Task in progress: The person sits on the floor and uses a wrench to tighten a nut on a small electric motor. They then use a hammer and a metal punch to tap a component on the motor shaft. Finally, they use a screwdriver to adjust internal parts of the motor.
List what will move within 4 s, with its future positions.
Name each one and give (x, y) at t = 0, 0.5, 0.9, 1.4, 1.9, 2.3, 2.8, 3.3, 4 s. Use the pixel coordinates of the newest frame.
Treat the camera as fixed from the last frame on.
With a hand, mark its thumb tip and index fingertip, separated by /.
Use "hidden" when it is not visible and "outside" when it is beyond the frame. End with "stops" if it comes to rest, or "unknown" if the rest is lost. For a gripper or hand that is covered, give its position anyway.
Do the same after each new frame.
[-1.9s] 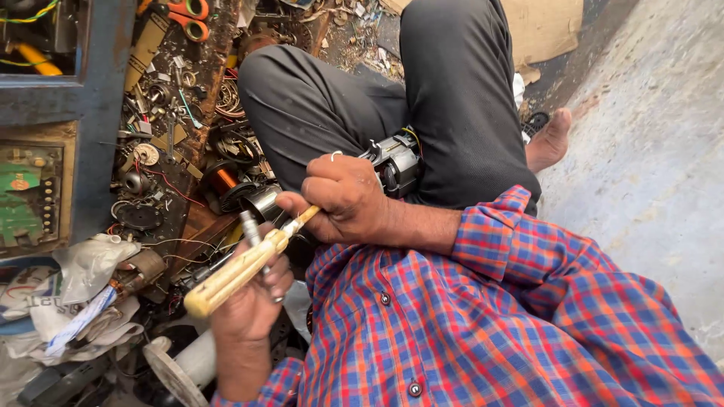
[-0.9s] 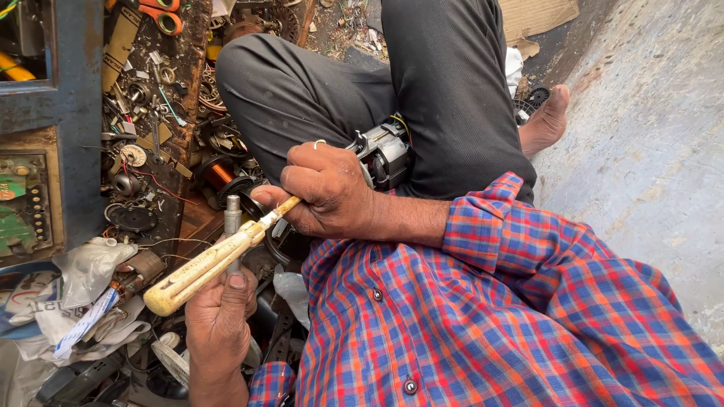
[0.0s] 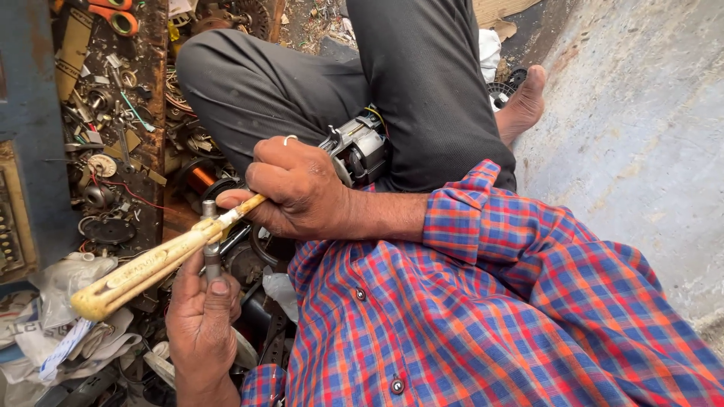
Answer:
long screwdriver with cream handle: (226, 219) (224, 216) (233, 204) (283, 168) (262, 222) (249, 207) (232, 174) (255, 165) (236, 220)
steel rod punch: (212, 243) (215, 247) (104, 296) (113, 286) (140, 262) (149, 247) (129, 253) outside (132, 256)
left hand: (219, 283)/(205, 243) (223, 283)/(207, 246) (175, 313)/(149, 278) (122, 233)/(112, 226) (165, 294)/(161, 272) (167, 284)/(169, 265) (152, 294)/(131, 275) (56, 315)/(42, 316) (152, 287)/(161, 273)
right hand: (224, 214)/(272, 198) (223, 212)/(271, 197) (232, 191)/(278, 186) (245, 156)/(268, 152) (237, 200)/(284, 190) (224, 188)/(273, 180) (214, 156)/(262, 160) (224, 145)/(269, 151) (216, 190)/(260, 185)

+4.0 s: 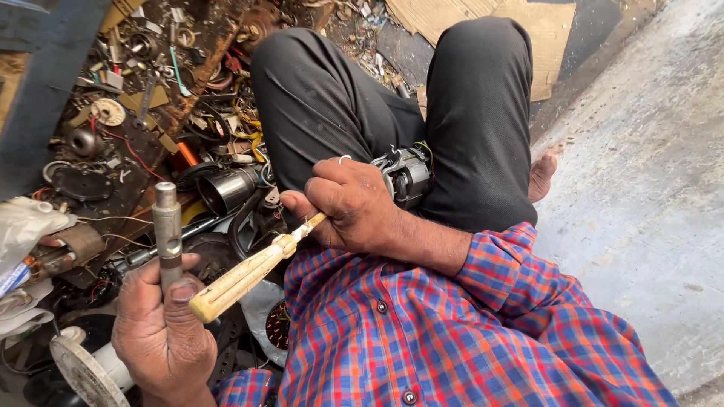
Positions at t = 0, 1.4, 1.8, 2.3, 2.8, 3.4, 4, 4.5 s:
long screwdriver with cream handle: (296, 236) (266, 172) (274, 159) (291, 148) (319, 150) (483, 26) (437, 139) (544, 19)
steel rod punch: (169, 245) (252, 188) (231, 196) (175, 189) (106, 165) (247, 178) (253, 171) (251, 161)
left hand: (187, 284)/(187, 268) (252, 226)/(252, 202) (236, 234)/(237, 219) (183, 231)/(173, 212) (134, 200)/(131, 200) (242, 212)/(257, 203) (247, 204)/(260, 197) (245, 191)/(255, 183)
right hand: (286, 203)/(327, 209) (271, 168)/(297, 161) (279, 156)/(303, 151) (303, 151)/(312, 148) (305, 134)/(326, 141) (442, 65)/(438, 67) (411, 210)/(403, 220) (411, 124)/(405, 124)

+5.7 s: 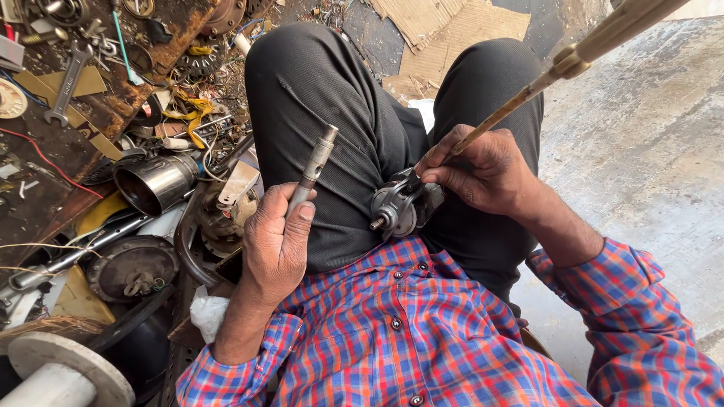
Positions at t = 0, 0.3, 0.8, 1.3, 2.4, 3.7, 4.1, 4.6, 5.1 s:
long screwdriver with cream handle: (543, 81) (514, 80) (431, 60) (408, 66) (487, 14) (464, 49) (457, 54) (431, 62) (422, 92)
steel rod punch: (313, 170) (312, 173) (297, 176) (301, 174) (174, 140) (251, 174) (259, 171) (260, 112) (196, 83)
left hand: (309, 204)/(311, 195) (309, 205)/(310, 196) (296, 212)/(297, 199) (294, 212)/(295, 201) (179, 222)/(178, 208) (252, 216)/(248, 203) (260, 213)/(259, 204) (245, 175)/(207, 149) (193, 176)/(182, 175)
right hand: (427, 178)/(436, 167) (420, 178)/(427, 170) (410, 179)/(415, 167) (405, 180)/(410, 167) (417, 151)/(420, 141) (411, 168)/(422, 157) (409, 170)/(421, 159) (405, 162)/(414, 153) (385, 167)/(391, 160)

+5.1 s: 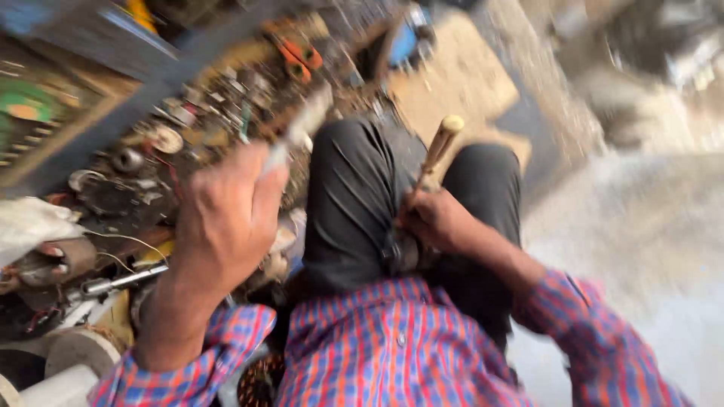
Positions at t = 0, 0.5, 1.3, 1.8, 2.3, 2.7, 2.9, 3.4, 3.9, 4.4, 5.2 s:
long screwdriver with cream handle: (427, 172) (591, 162) (553, 183) (546, 183) (547, 156) (430, 167) (318, 238) (491, 155) (325, 187) (448, 150) (462, 199)
steel rod punch: (294, 136) (262, 220) (325, 215) (342, 216) (341, 219) (309, 225) (299, 225) (270, 224) (242, 205) (266, 192) (298, 203)
left hand: (278, 182)/(270, 184) (257, 251)/(267, 250) (314, 239)/(323, 230) (328, 231)/(330, 222) (330, 239)/(332, 229) (300, 252)/(313, 239) (281, 257)/(291, 243) (288, 249)/(290, 245) (260, 228)/(260, 225) (283, 222)/(281, 221) (312, 230)/(310, 230)
right hand: (397, 222)/(402, 217) (472, 216)/(479, 213) (492, 207)/(499, 204) (482, 204)/(488, 202) (509, 187)/(507, 170) (397, 209)/(395, 189) (344, 246)/(348, 232) (495, 171)/(453, 212) (345, 207)/(353, 199) (428, 184)/(417, 183) (428, 211)/(433, 205)

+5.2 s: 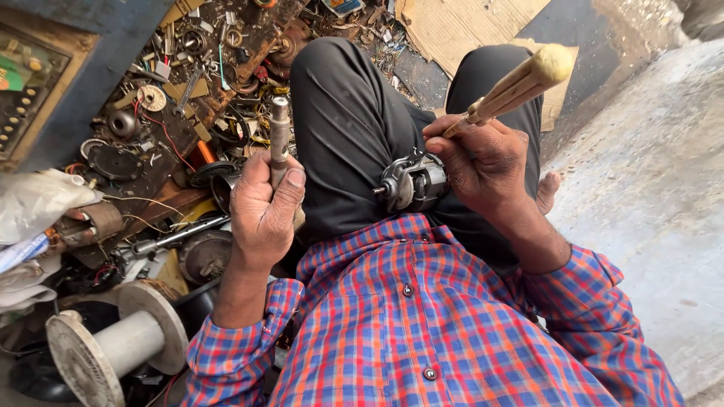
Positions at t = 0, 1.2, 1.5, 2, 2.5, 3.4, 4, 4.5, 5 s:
long screwdriver with cream handle: (466, 120) (448, 132) (492, 102) (475, 111) (448, 112) (473, 72) (351, 41) outside outside
steel rod punch: (278, 147) (348, 114) (286, 144) (287, 161) (304, 154) (283, 148) (328, 94) (211, 24) (199, 16)
small electric motor: (412, 182) (412, 182) (412, 182) (412, 182) (412, 182) (412, 182) (412, 182) (395, 159) (396, 159)
left hand: (298, 175)/(297, 176) (351, 148)/(335, 147) (280, 181)/(270, 167) (283, 197)/(277, 188) (299, 192)/(289, 175) (275, 187)/(276, 178) (317, 123)/(324, 113) (199, 25)/outside (181, 20)/outside
right hand: (426, 141)/(432, 133) (423, 132)/(416, 124) (441, 127)/(442, 128) (433, 131)/(427, 127) (423, 137)/(421, 134) (437, 104)/(432, 100) (359, 139)/(365, 95) (401, 195)/(394, 112) (402, 195)/(396, 102)

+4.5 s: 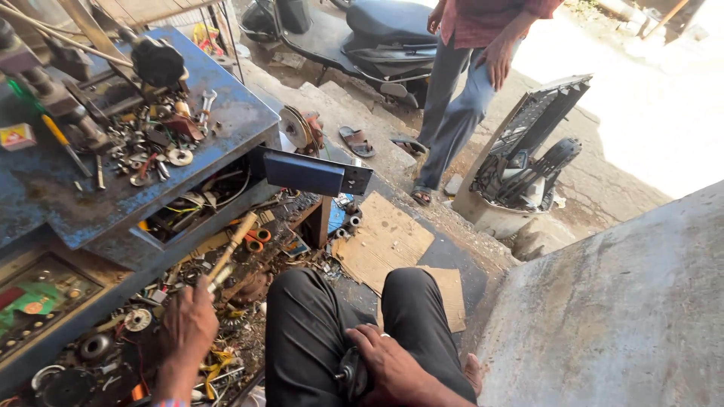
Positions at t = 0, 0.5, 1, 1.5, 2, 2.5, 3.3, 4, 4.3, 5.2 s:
long screwdriver with cream handle: (225, 258) (209, 257) (207, 254) (193, 270) stops
steel rod punch: (217, 280) (210, 276) (201, 284) stops
small electric motor: (354, 371) (356, 370) (366, 351) (298, 356) (286, 364) (302, 366) (332, 362) (335, 361) (330, 369) (326, 379)
small open-ended steel wrench: (168, 323) (168, 323) (168, 323) (168, 323) (168, 323) (168, 323) (168, 323) hidden hidden (308, 360)
left hand: (212, 282)/(205, 262) (198, 279)/(193, 253) (191, 284)/(189, 255) (309, 388)/(276, 326) (302, 398)/(269, 336) (322, 393)/(288, 331) (293, 366)/(279, 320) (158, 303)/(150, 307) (152, 334)/(160, 325) (307, 366)/(308, 351)
right hand: outside/(349, 331) (363, 406)/(350, 324) (364, 387)/(373, 311) (293, 406)/(320, 314) (305, 406)/(312, 326) (292, 387)/(304, 329) (333, 396)/(332, 330) (340, 393)/(335, 328) (339, 400)/(333, 334) (329, 405)/(330, 340)

